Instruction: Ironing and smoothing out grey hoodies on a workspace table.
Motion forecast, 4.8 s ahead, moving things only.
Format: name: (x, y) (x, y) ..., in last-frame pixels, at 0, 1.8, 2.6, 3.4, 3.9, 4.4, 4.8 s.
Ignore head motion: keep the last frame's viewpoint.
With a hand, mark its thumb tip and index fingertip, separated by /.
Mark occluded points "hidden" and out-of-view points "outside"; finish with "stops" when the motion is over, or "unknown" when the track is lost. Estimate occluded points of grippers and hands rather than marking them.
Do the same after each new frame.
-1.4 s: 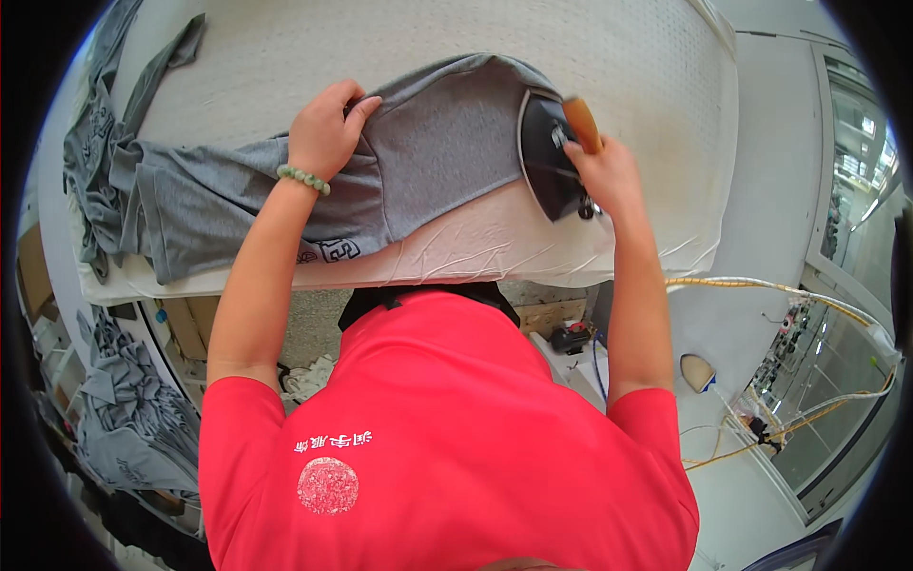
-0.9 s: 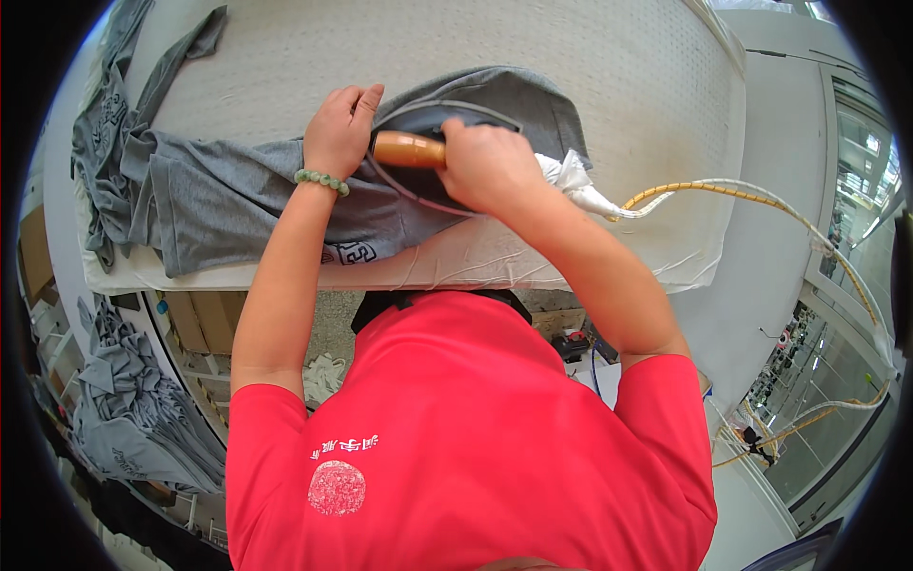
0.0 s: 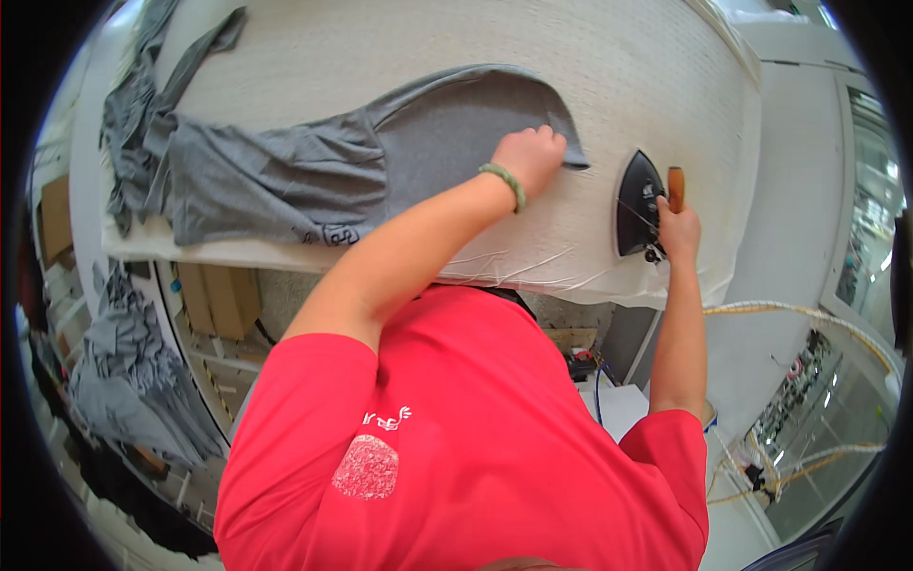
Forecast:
grey hoodie: (364, 168) outside (504, 204) (502, 169) (359, 26) (371, 66) (371, 60)
black steam iron with wooden handle: (645, 207) (682, 193) (692, 202) stops
right hand: (660, 197)/(669, 207) (689, 182)/(700, 185) (613, 154)/(614, 129) (617, 132)/(620, 134) (704, 195)/(698, 180) (626, 198)/(633, 200) (628, 193)/(627, 190)

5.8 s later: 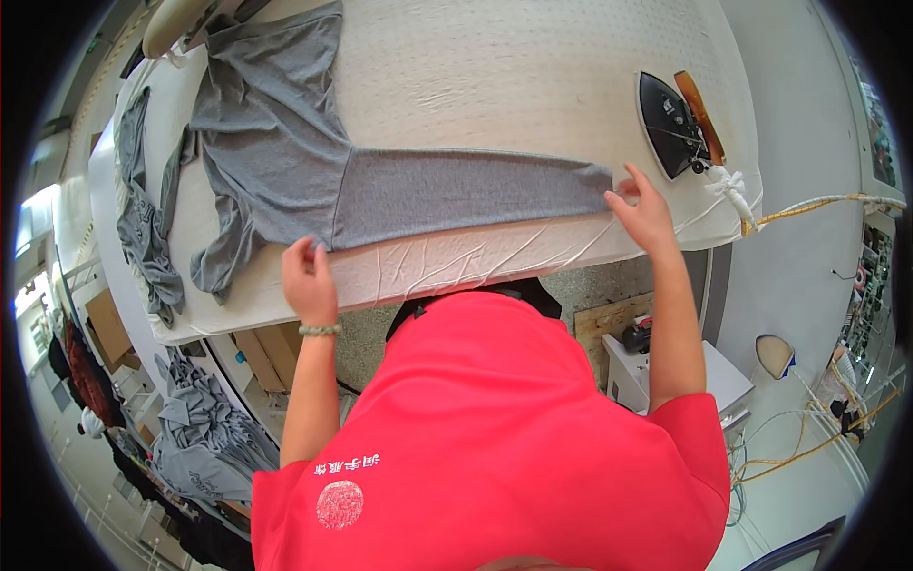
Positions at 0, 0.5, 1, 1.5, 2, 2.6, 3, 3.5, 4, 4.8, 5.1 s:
grey hoodie: (300, 157) (291, 141) stops
left hand: (328, 244)/(318, 239) (403, 182)/(396, 153) (505, 204)/(509, 180) (707, 256)/(719, 247) (769, 198)/(779, 165) (724, 101)/(701, 66) (721, 76)/(688, 42) (723, 30)/(708, 3) (736, 32)/(721, 7) (733, 33)/(722, 15) (734, 38)/(722, 17)
right hand: (605, 193)/(614, 164) (551, 206)/(570, 170) (629, 260)/(633, 248) (782, 211)/(786, 208) (779, 118)/(778, 102) (771, 60)/(764, 61) outside outside unknown

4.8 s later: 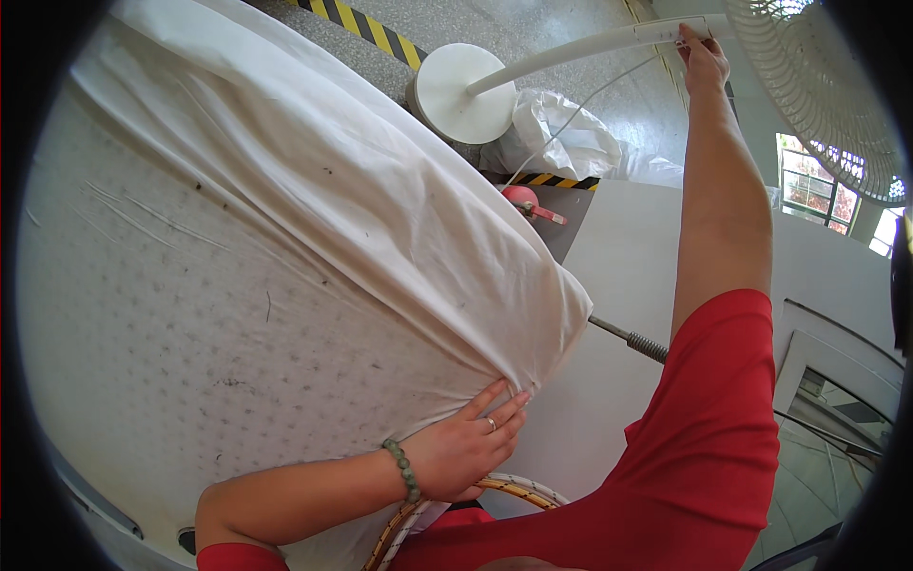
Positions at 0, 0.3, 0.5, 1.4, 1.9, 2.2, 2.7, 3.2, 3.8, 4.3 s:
black steam iron with wooden handle: (187, 541) (187, 541) (187, 541) (214, 541) (219, 529) (230, 522) (203, 527) (190, 537) stops
left hand: (481, 478)/(507, 434) (478, 479)/(507, 432) (475, 470)/(502, 426) (310, 557)/(306, 561) outside (203, 566)/(202, 561) (115, 530)/(108, 522) unknown
right hand: (681, 24)/(691, 25) (661, 40)/(681, 64) (596, 58)/(611, 73) (194, 550)/(164, 517) (203, 514)/(176, 507) (220, 509)/(206, 503) (200, 521)/(198, 515) (105, 503)/(92, 494) (141, 501)/(152, 506) (130, 499)/(134, 487)

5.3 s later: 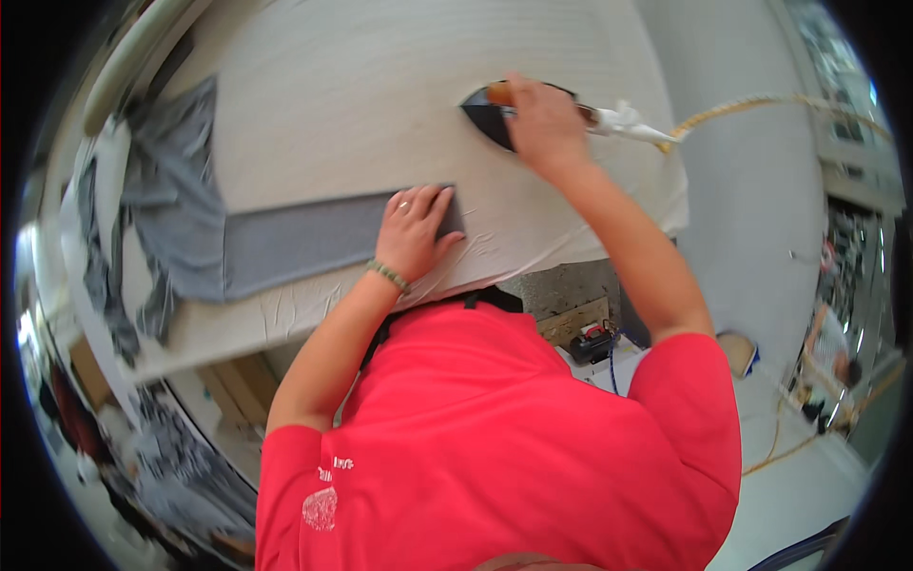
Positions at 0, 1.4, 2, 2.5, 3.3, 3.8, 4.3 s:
grey hoodie: (200, 221) (200, 221) (200, 221) (197, 247) (210, 215) (244, 188) (239, 167)
black steam iron with wooden handle: (516, 114) (350, 202) (268, 209) (249, 261) (513, 119) stops
left hand: (453, 236)/(445, 192) (290, 230)/(266, 212) (261, 301)/(247, 293) (244, 300)/(248, 315) (155, 255)/(164, 257) (255, 261)/(267, 263) (264, 261)/(275, 271)
right hand: (512, 117)/(510, 80) (354, 195)/(364, 173) (273, 192)/(283, 166) (262, 259)/(267, 236) (531, 106)/(552, 87) unknown

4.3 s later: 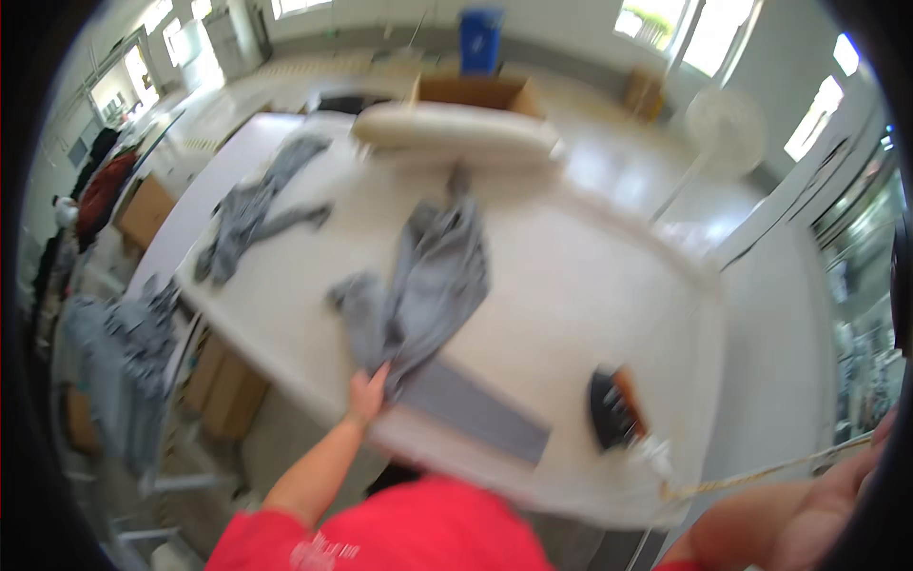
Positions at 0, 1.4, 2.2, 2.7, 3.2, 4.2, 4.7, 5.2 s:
grey hoodie: (428, 300) (420, 429) (245, 246) (336, 320) (345, 311) (361, 321) (304, 218) (361, 285)
left hand: (385, 369)/(378, 380) (340, 472)/(347, 448) (217, 183)/(227, 180) (385, 316)/(394, 306) (340, 285)/(334, 284) (388, 305)/(381, 293) (108, 147)/(93, 149) (329, 192)/(322, 188)

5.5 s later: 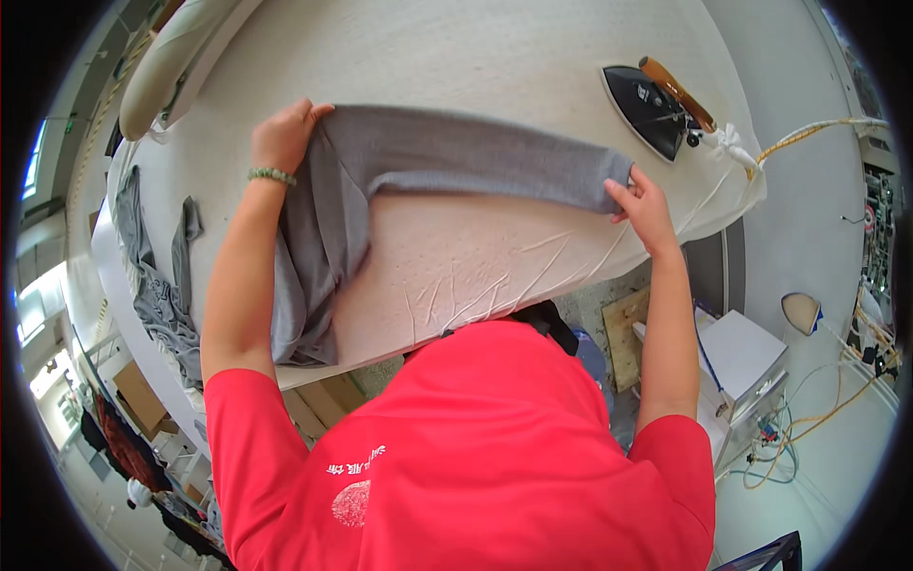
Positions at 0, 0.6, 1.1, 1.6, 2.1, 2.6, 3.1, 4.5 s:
grey hoodie: (357, 186) (329, 184) (345, 225) (342, 211) (331, 230) (329, 237) stops
left hand: (329, 112)/(307, 122) (358, 210)/(363, 193) (359, 179)/(364, 161) (377, 185)/(378, 172) (390, 257)/(389, 244) (392, 254)/(395, 243) (402, 278)/(400, 248) (449, 265)/(452, 235)
right hand: (605, 185)/(606, 170) (600, 175)/(608, 158) (601, 199)/(615, 175) (604, 202)/(617, 176) (511, 251)/(510, 227) (450, 244)/(434, 217) (399, 179)/(391, 149) (575, 195)/(577, 175)

